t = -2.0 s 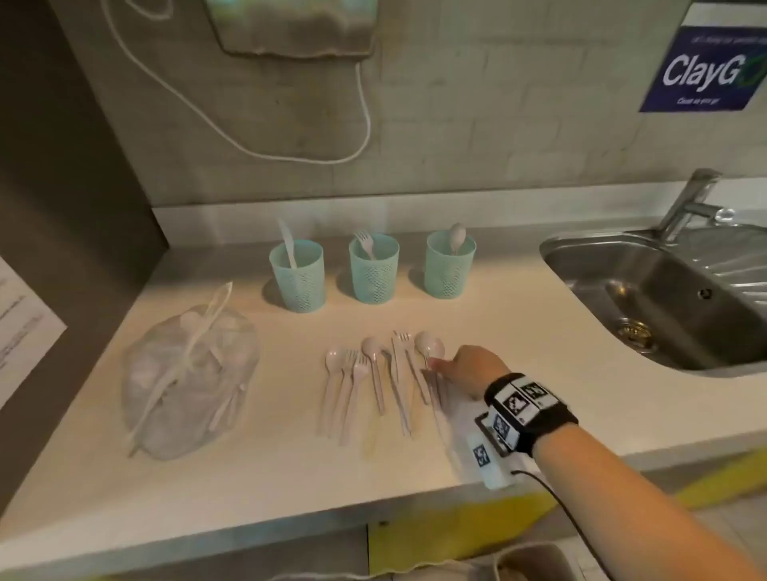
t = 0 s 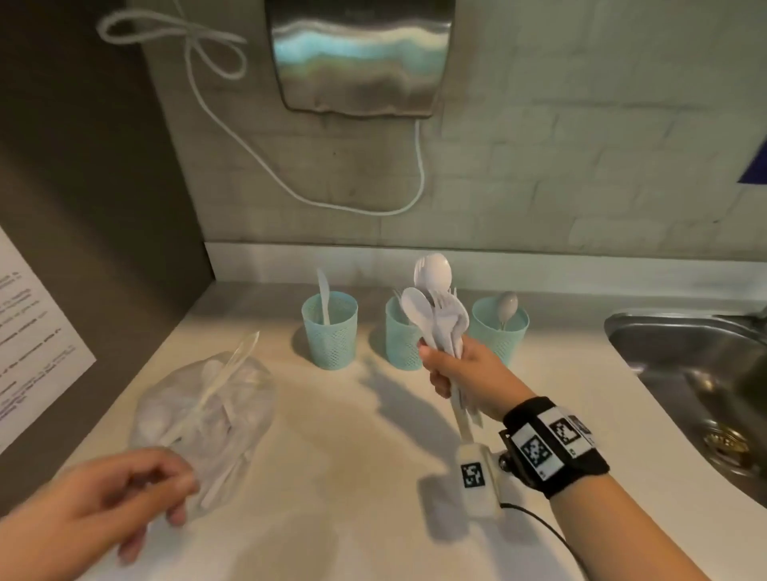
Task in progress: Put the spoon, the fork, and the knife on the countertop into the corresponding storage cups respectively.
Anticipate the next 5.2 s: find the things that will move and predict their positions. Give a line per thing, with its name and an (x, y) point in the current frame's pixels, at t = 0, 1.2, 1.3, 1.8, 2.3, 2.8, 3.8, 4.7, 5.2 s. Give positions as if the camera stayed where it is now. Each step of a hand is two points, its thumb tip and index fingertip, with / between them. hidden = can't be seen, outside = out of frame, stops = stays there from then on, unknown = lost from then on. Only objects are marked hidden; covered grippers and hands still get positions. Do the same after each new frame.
bunch of white plastic cutlery: hidden (451, 316) (453, 312) (459, 318) (537, 312) (583, 300) (495, 299) (484, 294) (492, 285)
pair of white plastic spoons: hidden (389, 257) (404, 276) (414, 300) (431, 249) (505, 300) hidden hidden hidden
pair of white plastic forks: hidden hidden hidden hidden hidden hidden (430, 212) (403, 250) (421, 304)

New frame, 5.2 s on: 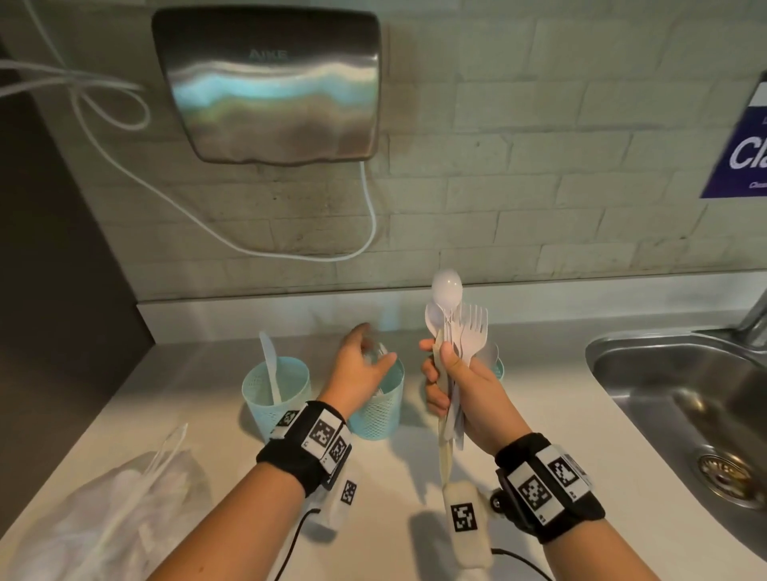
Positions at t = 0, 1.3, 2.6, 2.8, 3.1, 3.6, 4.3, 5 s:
bunch of white plastic cutlery: (454, 351) (476, 344) (373, 360) (374, 363) (381, 364) (386, 372) (506, 383) (510, 371)
pair of cream plastic knives: hidden (435, 368) (237, 303) (238, 275) (292, 349) (296, 366) stops
pair of white plastic spoons: hidden hidden (361, 332) (363, 335) (368, 337) (371, 341) (418, 294) hidden
white plastic knife: hidden hidden hidden hidden hidden hidden (498, 361) (513, 350)
left hand: (392, 352)/(372, 325) (430, 384)/(432, 402) (252, 321)/(258, 315) (255, 293)/(263, 291) (302, 362)/(299, 358) (381, 353)/(370, 356) (420, 284)/(429, 291) (476, 327)/(485, 328)
right hand: (445, 343)/(420, 346) (464, 328)/(447, 322) (351, 359)/(335, 352) (354, 358)/(337, 357) (350, 366)/(349, 371) (364, 372)/(350, 377) (476, 368)/(465, 374) (475, 373)/(471, 356)

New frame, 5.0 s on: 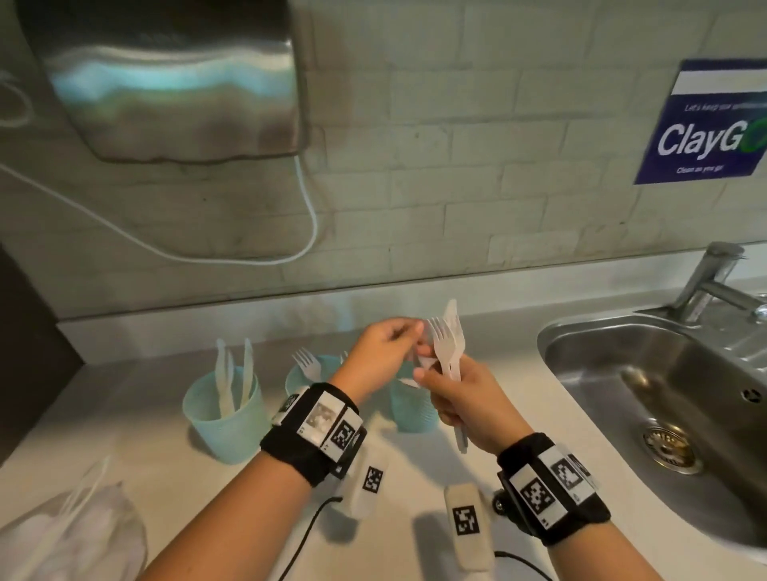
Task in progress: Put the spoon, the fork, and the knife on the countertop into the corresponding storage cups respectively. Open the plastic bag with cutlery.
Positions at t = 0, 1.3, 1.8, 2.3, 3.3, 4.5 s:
bunch of white plastic cutlery: (452, 369) (286, 373) (333, 311) (286, 368) hidden hidden
translucent plastic cutlery bag: (69, 537) (69, 537) (69, 537) (69, 537) (261, 539) (310, 494)
white plastic knife: (454, 347) (261, 352) (173, 317) (228, 381) hidden hidden
left hand: (418, 326)/(428, 326) (229, 329)/(273, 328) (157, 306)/(170, 299) (189, 383)/(177, 356) (221, 439)/(208, 443) (205, 449)/(182, 418)
right hand: (417, 374)/(414, 357) (268, 386)/(272, 408) (306, 318)/(286, 321) (281, 378)/(294, 353) (256, 505)/(246, 495) (394, 431)/(354, 417)

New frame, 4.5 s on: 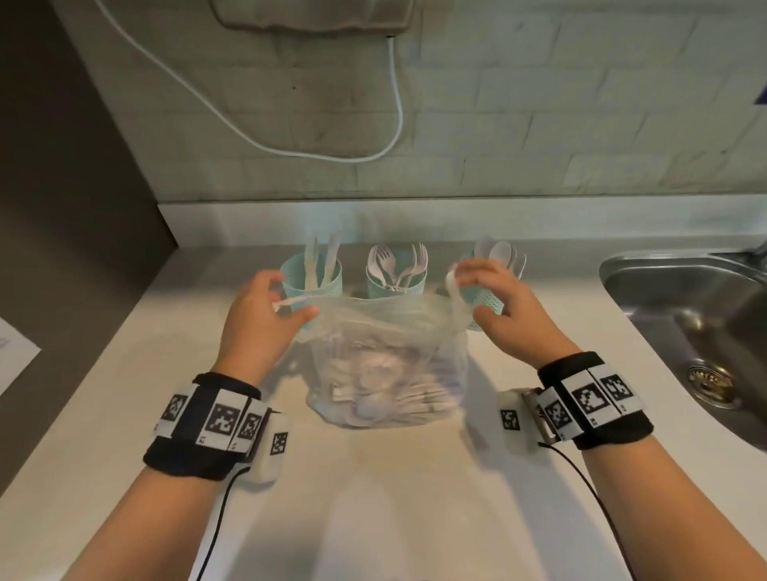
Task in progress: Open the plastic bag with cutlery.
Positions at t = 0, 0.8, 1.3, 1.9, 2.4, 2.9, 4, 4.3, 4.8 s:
translucent plastic cutlery bag: (386, 362) (388, 376) (393, 383) (378, 371) (373, 371) (377, 380) (379, 379) (377, 378) (373, 389)
left hand: (310, 306)/(290, 281) (337, 322)/(341, 360) (395, 324)/(359, 312) (313, 311)/(327, 297) (278, 335)/(296, 302) (347, 354)/(366, 354) (340, 411)/(341, 327) (356, 384)/(319, 316) (346, 437)/(322, 335)
right hand: (478, 308)/(444, 291) (443, 356)/(434, 342) (416, 314)/(412, 303) (443, 359)/(429, 348) (469, 356)/(442, 335) (410, 340)/(386, 344) (443, 379)/(416, 355) (408, 396)/(403, 381) (388, 411)/(368, 374)

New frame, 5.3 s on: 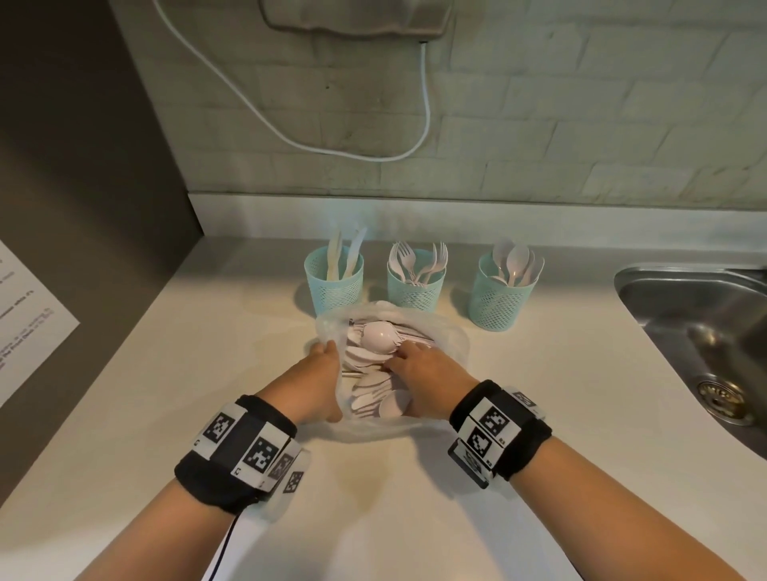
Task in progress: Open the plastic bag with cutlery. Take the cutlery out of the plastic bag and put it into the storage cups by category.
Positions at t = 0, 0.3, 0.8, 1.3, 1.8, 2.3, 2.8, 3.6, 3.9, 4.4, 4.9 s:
translucent plastic cutlery bag: (383, 373) (382, 370) (383, 367) (385, 365) (384, 361) (380, 359) (378, 358) (378, 351) (371, 348) (372, 356) (394, 352)
large bundle of white cutlery: hidden hidden hidden hidden hidden hidden hidden hidden (383, 332) (389, 311) (432, 259)
left hand: (336, 411)/(329, 330) (340, 407)/(334, 327) (340, 402)/(329, 321) (345, 399)/(335, 322) (346, 396)/(337, 320) (340, 397)/(338, 319) (335, 398)/(333, 315) (362, 360)/(333, 316) (318, 368)/(316, 323) (326, 355)/(327, 308) (398, 254)/(402, 252)
right hand: (401, 398)/(389, 368) (401, 396)/(386, 363) (393, 386)/(382, 366) (389, 380)/(383, 369) (389, 384)/(384, 368) (376, 382)/(371, 376) (376, 392)/(374, 379) (368, 387)/(375, 381) (361, 382)/(365, 349) (376, 350)/(377, 332) (403, 278)/(397, 251)

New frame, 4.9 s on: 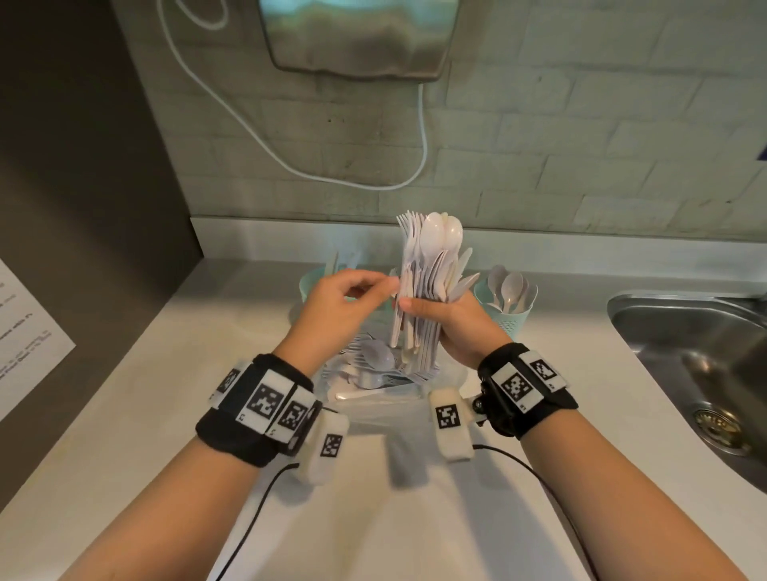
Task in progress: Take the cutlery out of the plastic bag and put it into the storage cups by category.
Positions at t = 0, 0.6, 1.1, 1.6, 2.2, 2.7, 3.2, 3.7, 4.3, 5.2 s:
translucent plastic cutlery bag: (374, 383) (374, 383) (374, 383) (374, 383) (374, 383) (374, 383) (374, 383) (374, 383) (377, 389) (418, 394)
large bundle of white cutlery: (428, 287) (450, 301) (453, 299) (467, 301) (502, 297) (512, 289) (496, 310) (475, 316) (427, 363) (517, 303)
bunch of white plastic forks: hidden (411, 276) (397, 256) (426, 274) (412, 215) (423, 276) (427, 285) (419, 290) stops
left hand: (395, 282)/(399, 281) (421, 270)/(431, 276) (406, 256)/(417, 259) (442, 270)/(445, 278) (417, 224)/(428, 213) (433, 285)/(428, 271) (437, 296)/(410, 262) (401, 272)/(396, 268) (347, 416)/(346, 357) (411, 306)/(410, 293)
right hand: (399, 306)/(395, 279) (428, 300)/(417, 281) (432, 303)/(430, 287) (438, 300)/(435, 287) (471, 295)/(479, 287) (479, 288)/(488, 280) (462, 314)/(469, 309) (453, 334)/(464, 322) (429, 377)/(444, 369) (482, 314)/(492, 311)

